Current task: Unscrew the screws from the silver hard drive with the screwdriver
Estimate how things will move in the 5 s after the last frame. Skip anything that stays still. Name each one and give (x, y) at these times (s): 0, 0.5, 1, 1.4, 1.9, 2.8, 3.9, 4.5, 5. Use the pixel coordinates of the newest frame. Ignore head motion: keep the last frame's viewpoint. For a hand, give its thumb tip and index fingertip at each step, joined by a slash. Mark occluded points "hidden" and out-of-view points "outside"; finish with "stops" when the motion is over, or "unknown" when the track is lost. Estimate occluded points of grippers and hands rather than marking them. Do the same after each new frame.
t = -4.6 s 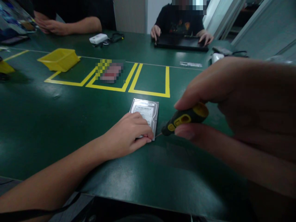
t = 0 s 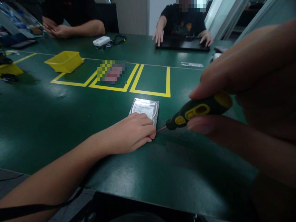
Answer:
black and yellow screwdriver: hidden hidden hidden (178, 119) (178, 118) (178, 119) (176, 116) (178, 115) (181, 113)
left hand: (152, 137)/(152, 137) (152, 137)/(152, 137) (153, 137)/(153, 137) (154, 137)/(155, 135) (153, 137)/(154, 137) (155, 136)/(156, 135) (156, 137)/(156, 137) (157, 139)/(156, 136) (158, 136)/(158, 137)

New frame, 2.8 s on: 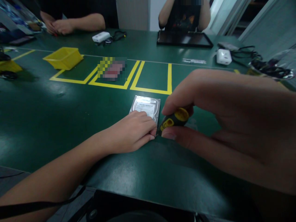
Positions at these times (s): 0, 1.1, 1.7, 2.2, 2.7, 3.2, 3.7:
black and yellow screwdriver: (172, 121) (170, 118) (174, 117) (176, 114) (175, 115) (170, 115) (176, 115)
right hand: (170, 128)/(167, 120) (168, 123)/(166, 116) (167, 124)/(169, 116) (166, 123)/(165, 119) (168, 123)/(161, 113) (166, 125)/(162, 114) (172, 122)/(168, 114)

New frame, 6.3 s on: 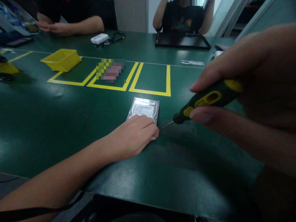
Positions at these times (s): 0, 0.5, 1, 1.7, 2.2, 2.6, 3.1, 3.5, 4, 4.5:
black and yellow screwdriver: hidden hidden (186, 102) (204, 105) (200, 110) (197, 114) (201, 116) (201, 118) (201, 120) (200, 122)
left hand: (153, 136)/(155, 138) (153, 138)/(154, 139) (152, 140)/(154, 140) (155, 143)/(154, 143) (155, 143)/(153, 144) (154, 145)/(157, 146) (153, 152)/(153, 150) (154, 153)/(152, 151) (156, 148)/(154, 146) (148, 131)/(150, 132)

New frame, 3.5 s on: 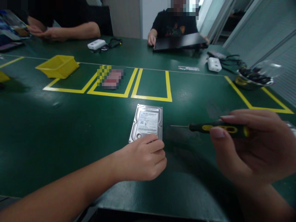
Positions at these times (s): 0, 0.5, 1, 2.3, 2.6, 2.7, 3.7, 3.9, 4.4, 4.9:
black and yellow screwdriver: (214, 129) (215, 132) (214, 134) (216, 137) (216, 138) (216, 138) (209, 137) (208, 137) (208, 142) (203, 145)
left hand: (165, 161)/(162, 159) (167, 157)/(164, 155) (159, 140)/(162, 142) (163, 145)/(163, 146) (162, 145)/(163, 145) (162, 145)/(163, 145) (161, 145)/(158, 144) (161, 145)/(158, 144) (162, 145)/(158, 143) (161, 147)/(158, 144)
right hand: (209, 129)/(223, 121) (207, 131)/(222, 122) (207, 134)/(219, 125) (206, 137)/(219, 129) (206, 137)/(219, 129) (206, 137)/(219, 129) (200, 141)/(217, 126) (199, 141)/(216, 126) (201, 148)/(215, 129) unknown

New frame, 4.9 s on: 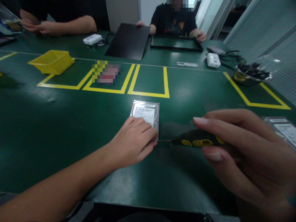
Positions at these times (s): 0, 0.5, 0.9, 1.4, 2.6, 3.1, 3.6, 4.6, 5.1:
black and yellow screwdriver: (193, 136) (186, 139) (181, 136) (184, 132) (181, 132) (168, 123) (169, 122) (168, 124) (179, 121)
left hand: (155, 142)/(153, 140) (154, 142)/(151, 138) (153, 143)/(149, 139) (149, 145)/(146, 142) (152, 144)/(151, 142) (153, 146)/(147, 143) (152, 145)/(148, 141) (152, 145)/(148, 142) (152, 146)/(150, 140)

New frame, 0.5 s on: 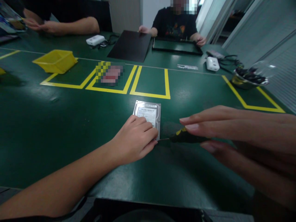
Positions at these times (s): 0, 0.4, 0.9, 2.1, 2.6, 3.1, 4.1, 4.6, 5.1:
black and yellow screwdriver: (189, 135) (185, 132) (187, 129) (185, 128) (172, 121) (174, 120) (173, 122) (183, 119) (183, 126)
right hand: (210, 148)/(187, 129) (194, 136)/(188, 121) (194, 133)/(190, 124) (205, 123)/(184, 128) (159, 125)/(175, 119) (180, 124)/(166, 119) (170, 128)/(169, 120) (178, 122)/(179, 118) (180, 130)/(186, 126)

